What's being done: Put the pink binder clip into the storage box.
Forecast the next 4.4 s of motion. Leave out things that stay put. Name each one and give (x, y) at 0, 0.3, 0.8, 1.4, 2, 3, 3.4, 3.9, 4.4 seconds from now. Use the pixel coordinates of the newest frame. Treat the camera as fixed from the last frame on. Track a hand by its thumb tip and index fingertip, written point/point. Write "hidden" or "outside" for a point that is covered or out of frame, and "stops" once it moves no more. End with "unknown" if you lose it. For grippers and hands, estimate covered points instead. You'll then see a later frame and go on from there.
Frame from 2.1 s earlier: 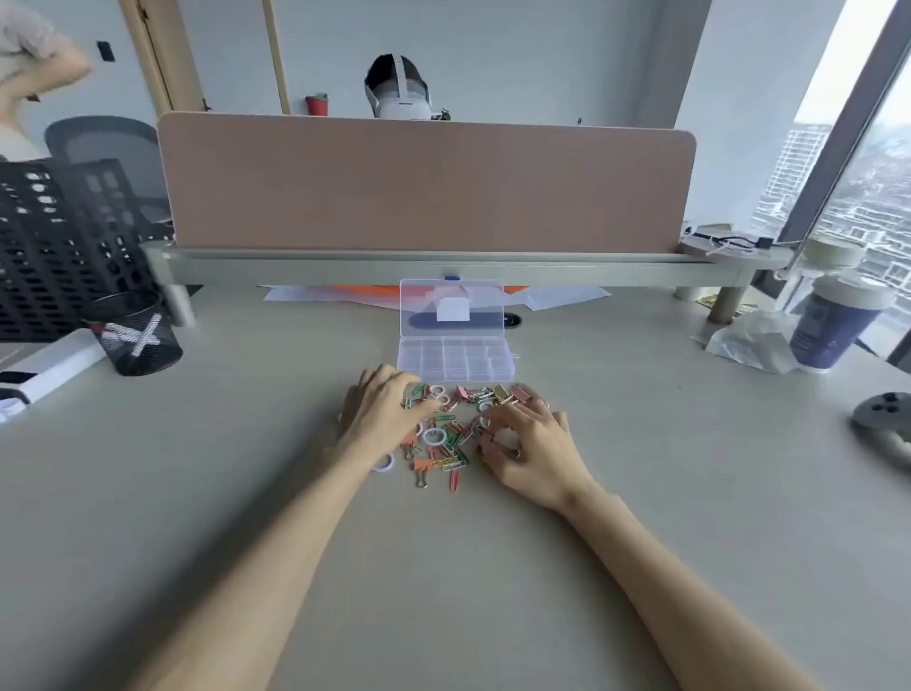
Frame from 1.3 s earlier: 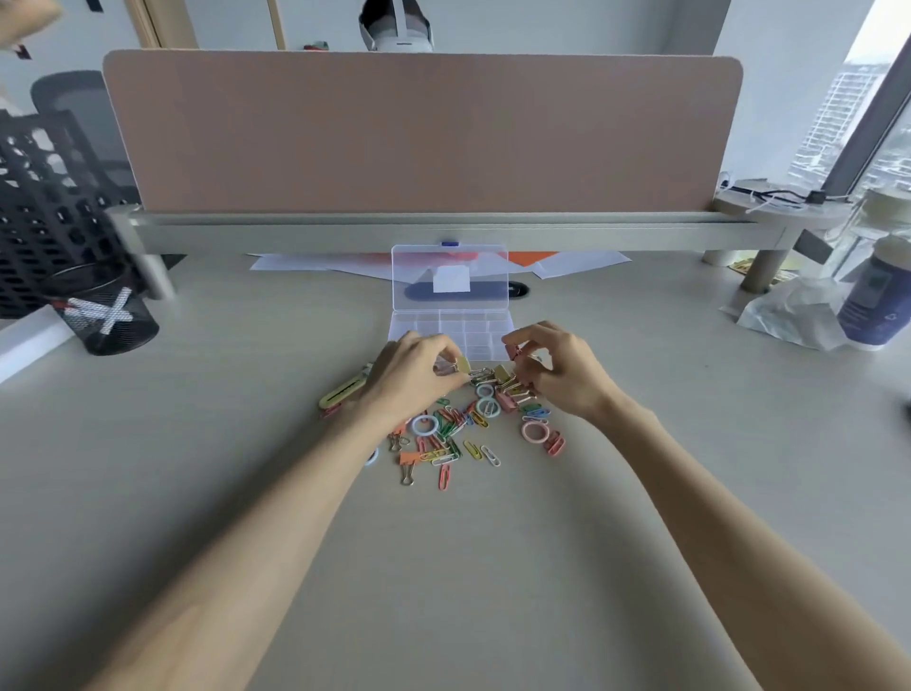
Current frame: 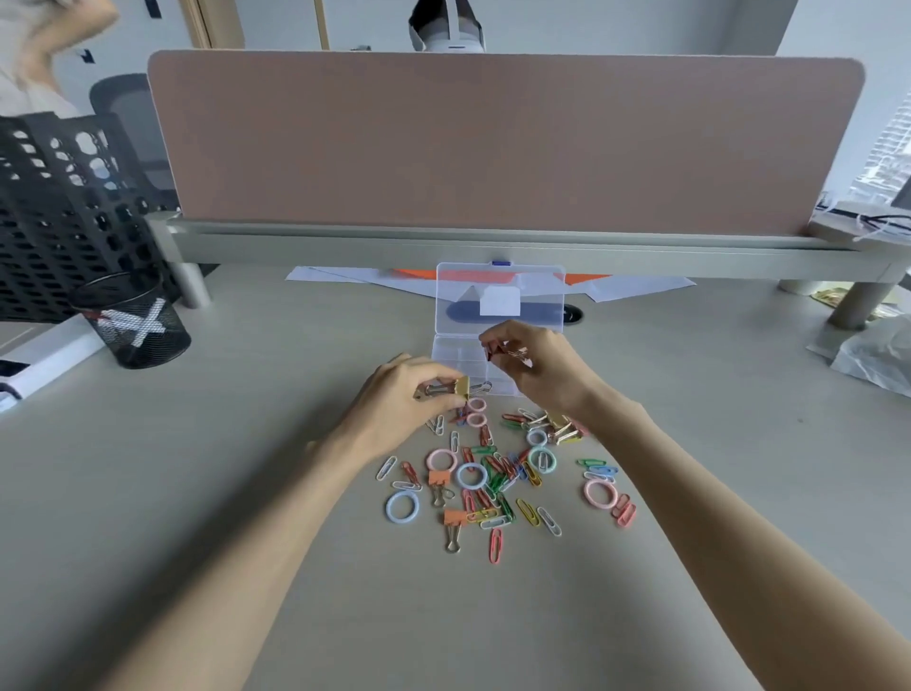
yellow binder clip: (461, 386) (445, 380) (442, 349) (438, 345) (454, 337) (435, 337) (432, 338) (440, 345) (463, 377)
pink binder clip: (491, 349) (454, 351) (454, 359) (443, 358) stops
pink binder clip: (508, 348) (476, 348) (488, 348) (462, 353) (466, 344) (471, 352) (474, 363) stops
left hand: (463, 399)/(463, 375) (446, 390)/(447, 369) (444, 358)/(446, 339) (440, 354)/(440, 335) (454, 346)/(457, 327) (434, 347)/(437, 330) (431, 345)/(433, 329) (438, 353)/(442, 335) (454, 370)/(470, 358)
right hand: (498, 356)/(482, 344) (459, 356)/(446, 341) (483, 352)/(467, 343) (469, 353)/(457, 344) (494, 341)/(488, 338) (499, 329)/(479, 334) (493, 338)/(461, 336) (487, 346)/(460, 333) (539, 362)/(511, 360)

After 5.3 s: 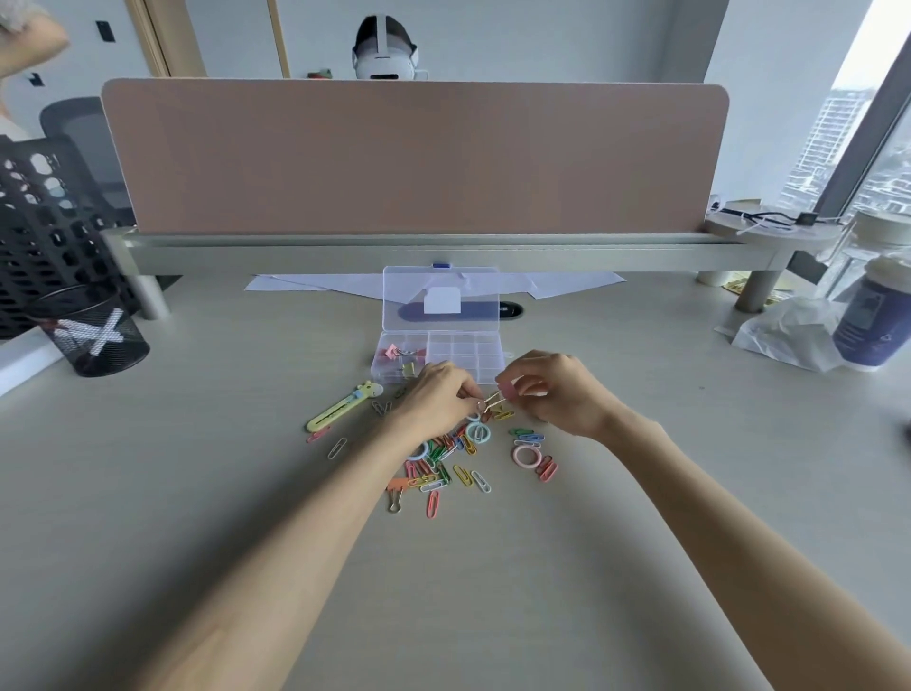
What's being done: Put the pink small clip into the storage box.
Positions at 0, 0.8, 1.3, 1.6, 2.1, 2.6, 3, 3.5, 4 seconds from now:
yellow binder clip: (488, 399) (473, 377) (427, 346) (408, 341) (398, 351) (395, 359) hidden hidden hidden
pink binder clip: (508, 389) (498, 376) (442, 348) (424, 339) (418, 347) (401, 342) (388, 334) (385, 333) (386, 344)
left hand: (475, 400)/(480, 400) (485, 396)/(483, 383) (430, 363)/(440, 376) (417, 359)/(420, 383) (418, 360)/(416, 349) (403, 336)/(401, 352) (394, 334)/(391, 348) (392, 332)/(392, 346) (393, 341)/(379, 370)
right hand: (529, 401)/(510, 396) (501, 389)/(495, 382) (440, 348)/(431, 346) (423, 341)/(408, 326) (417, 351)/(406, 342) (419, 353)/(420, 339) (403, 353)/(404, 328) (399, 346)/(394, 335) (404, 357)/(399, 355)

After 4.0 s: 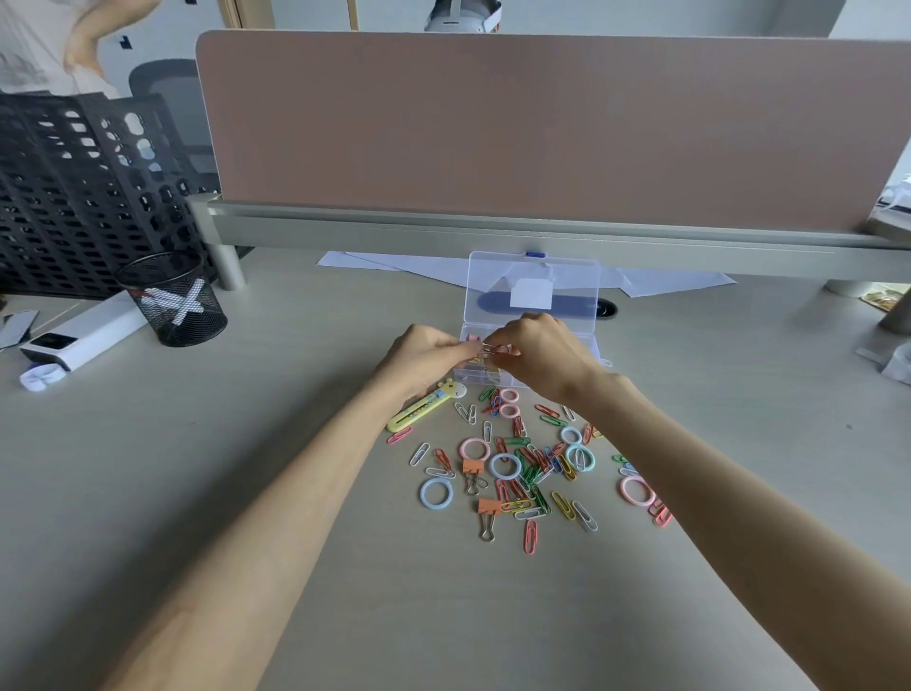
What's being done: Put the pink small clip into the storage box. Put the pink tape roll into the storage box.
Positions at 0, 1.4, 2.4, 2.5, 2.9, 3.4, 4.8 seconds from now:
large pink ring: (474, 450) (474, 450) (467, 448) (466, 446) (464, 440) (439, 471) hidden
large blue ring: (436, 493) (436, 493) (436, 493) (436, 493) (436, 493) (436, 493) (559, 427)
left hand: (484, 339)/(466, 369) (457, 372)/(449, 367) (460, 448)/(462, 448) (459, 446)/(459, 446) (462, 447)/(460, 437) (447, 466)/(451, 464) (557, 418)/(550, 418)
right hand: (491, 356)/(485, 353) (581, 369)/(544, 374) (507, 470)/(506, 468) (506, 467)/(511, 470) (527, 430)/(524, 427) (524, 413)/(512, 412) (565, 433)/(567, 413)

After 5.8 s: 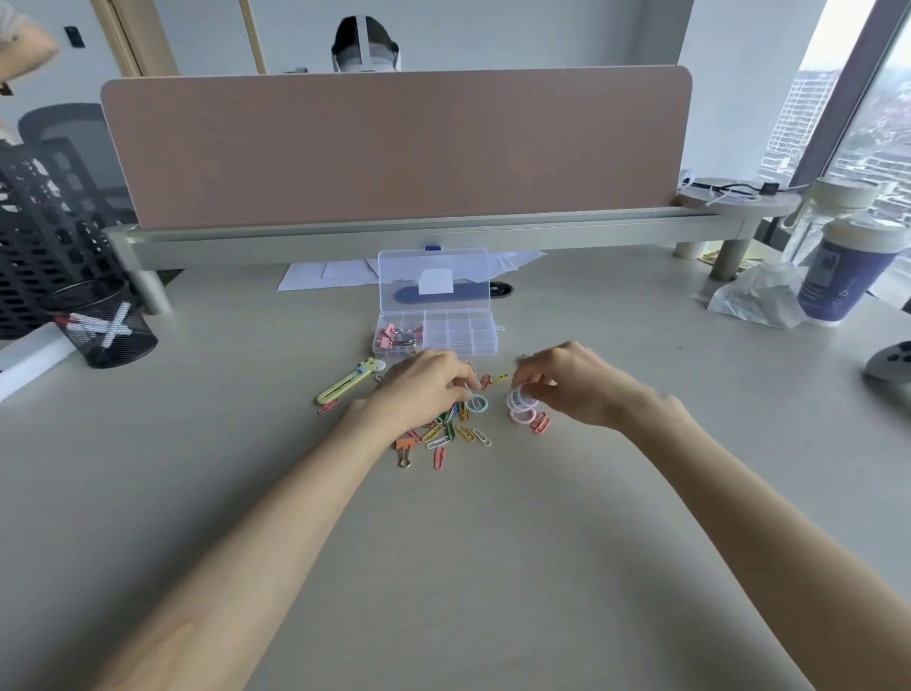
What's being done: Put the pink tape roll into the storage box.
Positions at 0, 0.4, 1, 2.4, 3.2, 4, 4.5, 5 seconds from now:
large blue ring: (520, 400) (527, 412) (493, 380) hidden hidden hidden hidden hidden
large pink ring: (522, 413) (527, 418) (495, 384) (482, 336) stops
teal ring: (477, 405) (470, 404) (470, 366) hidden hidden hidden hidden hidden
left hand: (473, 390)/(477, 384) (475, 390)/(472, 390) (478, 362)/(478, 357) (407, 348)/(416, 350) (410, 340)/(419, 333) (411, 360)/(420, 356) (427, 365)/(424, 353) (415, 372)/(415, 372)
right hand: (528, 389)/(516, 394) (534, 401)/(521, 403) (505, 371)/(499, 371) (482, 334)/(482, 323) (485, 334)/(482, 323) (470, 366)/(468, 374) (470, 386)/(473, 385) (473, 392)/(475, 393)

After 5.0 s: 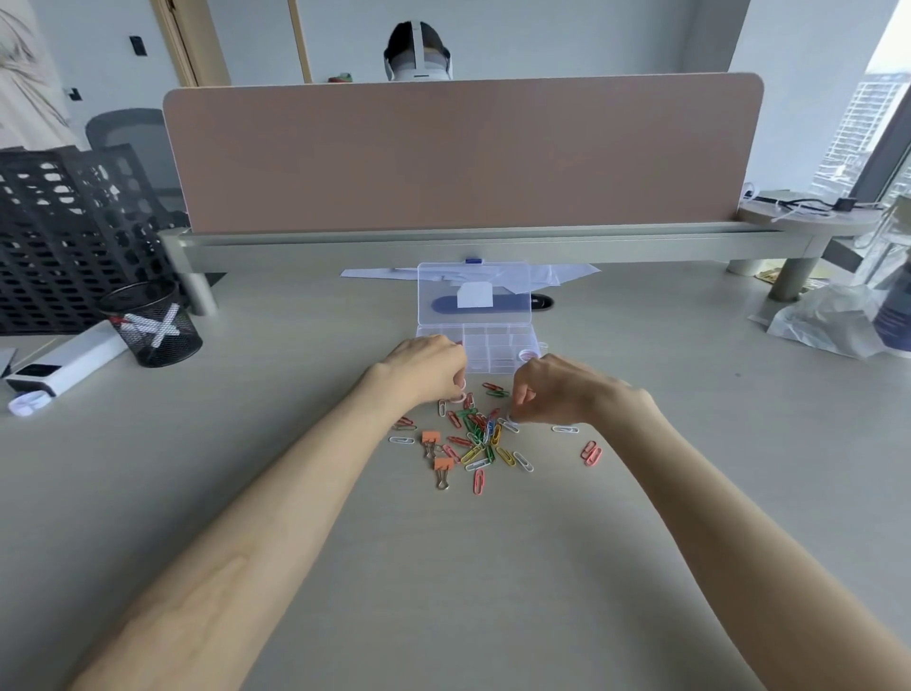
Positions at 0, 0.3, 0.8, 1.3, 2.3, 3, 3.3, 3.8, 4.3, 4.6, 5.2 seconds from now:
small blue ring: (516, 413) (517, 416) (520, 422) (518, 428) (501, 374) (503, 374) (507, 374) (507, 335) (504, 362) hidden hidden
small pink ring: hidden hidden hidden (485, 393) (483, 377) (494, 366) (500, 373) (502, 336) (504, 363) hidden hidden
small pink ring: (458, 396) (464, 396) (474, 396) (485, 396) (483, 380) (494, 369) (500, 374) (502, 337) (504, 365) hidden hidden
left hand: (453, 387)/(454, 388) (457, 390)/(458, 393) (457, 400)/(452, 395) (493, 397)/(478, 397) (493, 384)/(491, 381) (502, 370)/(501, 365) (502, 380)/(496, 367) (486, 341)/(482, 334) (463, 352)/(467, 348) (461, 356)/(467, 354) (447, 365)/(459, 362)
right hand: (514, 412)/(515, 413) (514, 422)/(521, 417) (517, 421)/(520, 416) (514, 426)/(516, 422) (504, 379)/(503, 372) (502, 375)/(499, 371) (507, 374)/(503, 372) (515, 328)/(507, 333) (505, 355)/(501, 352) (505, 354)/(499, 358) (523, 369)/(514, 375)

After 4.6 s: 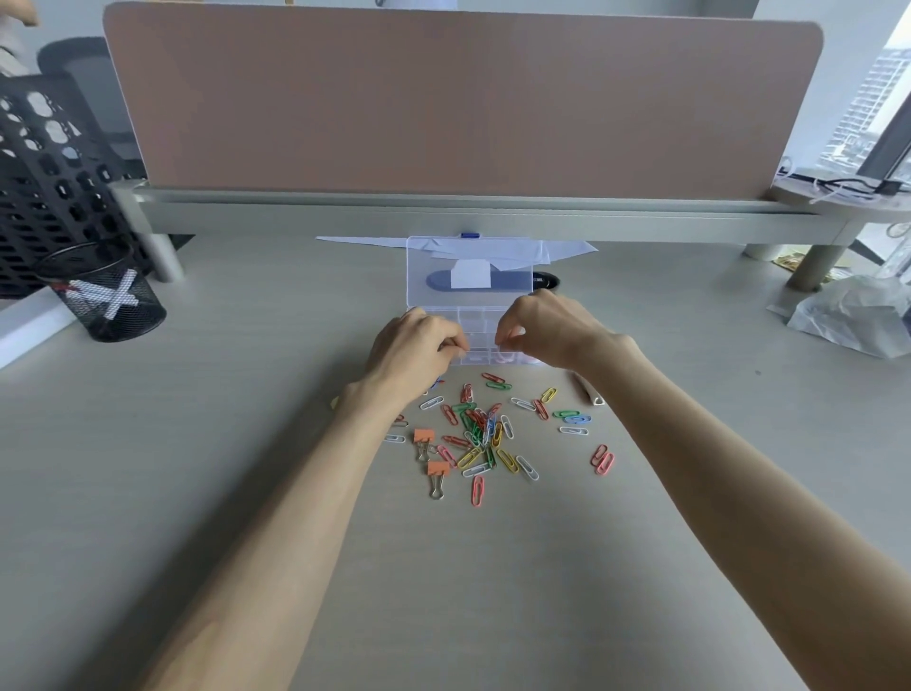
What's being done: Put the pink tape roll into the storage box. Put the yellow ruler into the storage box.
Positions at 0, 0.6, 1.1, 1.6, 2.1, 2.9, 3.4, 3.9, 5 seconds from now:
yellow utility knife: hidden hidden (379, 387) (382, 385) (458, 390) (463, 393) (463, 393) (463, 393) (472, 397)
metal nail clipper: (588, 389) hidden hidden (570, 384) (544, 372) (446, 298) (433, 309) (435, 327) hidden
left hand: (460, 343)/(466, 340) (444, 353)/(458, 350) (341, 392)/(363, 385) (356, 398)/(370, 383) (439, 390)/(449, 378) (396, 342)/(407, 323) (395, 330)/(407, 318) (396, 334)/(403, 319) (452, 399)/(454, 387)
right hand: (509, 342)/(501, 345) (529, 361)/(518, 367) (572, 385)/(556, 369) (558, 393)/(555, 372) (542, 380)/(535, 367) (448, 296)/(439, 290) (442, 308)/(430, 303) (458, 308)/(443, 309) (491, 408)/(479, 389)

